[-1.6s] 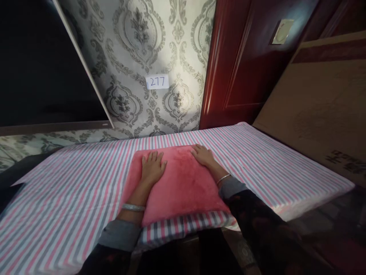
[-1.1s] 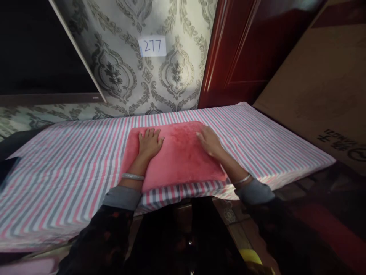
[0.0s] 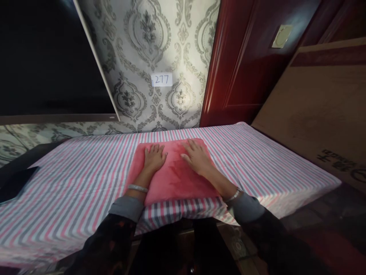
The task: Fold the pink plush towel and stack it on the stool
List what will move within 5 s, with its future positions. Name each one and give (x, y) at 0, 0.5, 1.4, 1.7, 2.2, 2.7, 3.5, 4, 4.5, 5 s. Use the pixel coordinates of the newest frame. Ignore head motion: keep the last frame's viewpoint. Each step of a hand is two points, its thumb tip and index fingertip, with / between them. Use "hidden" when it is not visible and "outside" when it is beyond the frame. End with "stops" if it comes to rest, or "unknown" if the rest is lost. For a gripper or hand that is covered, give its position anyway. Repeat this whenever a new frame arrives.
left hand: (165, 153)/(162, 146) (164, 153)/(160, 146) (132, 200)/(125, 188) (126, 187)/(126, 179) (139, 150)/(137, 146) (143, 144)/(142, 139) (143, 169)/(139, 157) (137, 171)/(130, 160) (164, 172)/(161, 159) (175, 174)/(172, 163)
right hand: (183, 155)/(183, 144) (188, 154)/(190, 146) (223, 191)/(222, 179) (223, 178)/(221, 170) (201, 149)/(201, 143) (198, 143)/(197, 136) (207, 165)/(208, 152) (212, 170)/(212, 157) (185, 168)/(185, 156) (183, 161)/(180, 154)

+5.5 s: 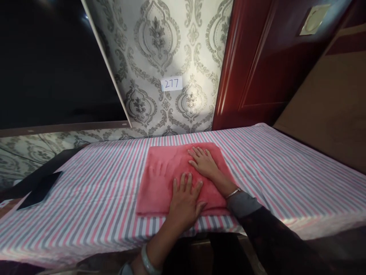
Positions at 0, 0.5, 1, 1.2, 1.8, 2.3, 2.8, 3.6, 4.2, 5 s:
left hand: (204, 203)/(201, 182) (180, 154)/(181, 150) (171, 155)/(167, 149) (170, 155)/(166, 149) (173, 151)/(169, 146) (185, 156)/(185, 150) (159, 158)/(156, 151) (192, 180)/(192, 167) (158, 188)/(157, 176) (185, 206)/(189, 189)
right hand: (190, 161)/(188, 151) (190, 161)/(189, 152) (190, 161)/(189, 152) (184, 153)/(183, 146) (188, 151)/(186, 147) (189, 153)/(187, 148) (203, 157)/(203, 149) (197, 176)/(194, 165) (196, 176)/(194, 165) (218, 204)/(207, 186)

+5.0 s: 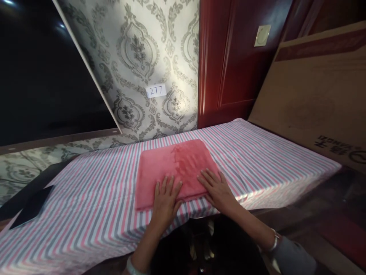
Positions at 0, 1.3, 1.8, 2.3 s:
pink plush towel: (176, 170) (176, 158) (189, 149) (181, 180)
left hand: (179, 198)/(181, 182) (173, 163)/(179, 157) (174, 119)/(178, 119) unknown
right hand: (207, 191)/(196, 178) (213, 187)/(215, 174) unknown

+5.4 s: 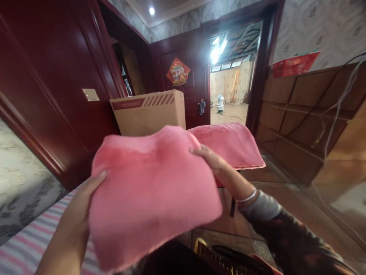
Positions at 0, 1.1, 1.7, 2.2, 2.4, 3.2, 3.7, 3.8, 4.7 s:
pink plush towel: (153, 191) (222, 133) stops
right hand: (189, 151)/(183, 146) (237, 119)/(237, 119) (234, 118)/(236, 111) (235, 118)/(234, 115) (233, 103)/(233, 98) (218, 121)/(215, 122) (218, 119)/(214, 119) (217, 118)/(213, 118) unknown

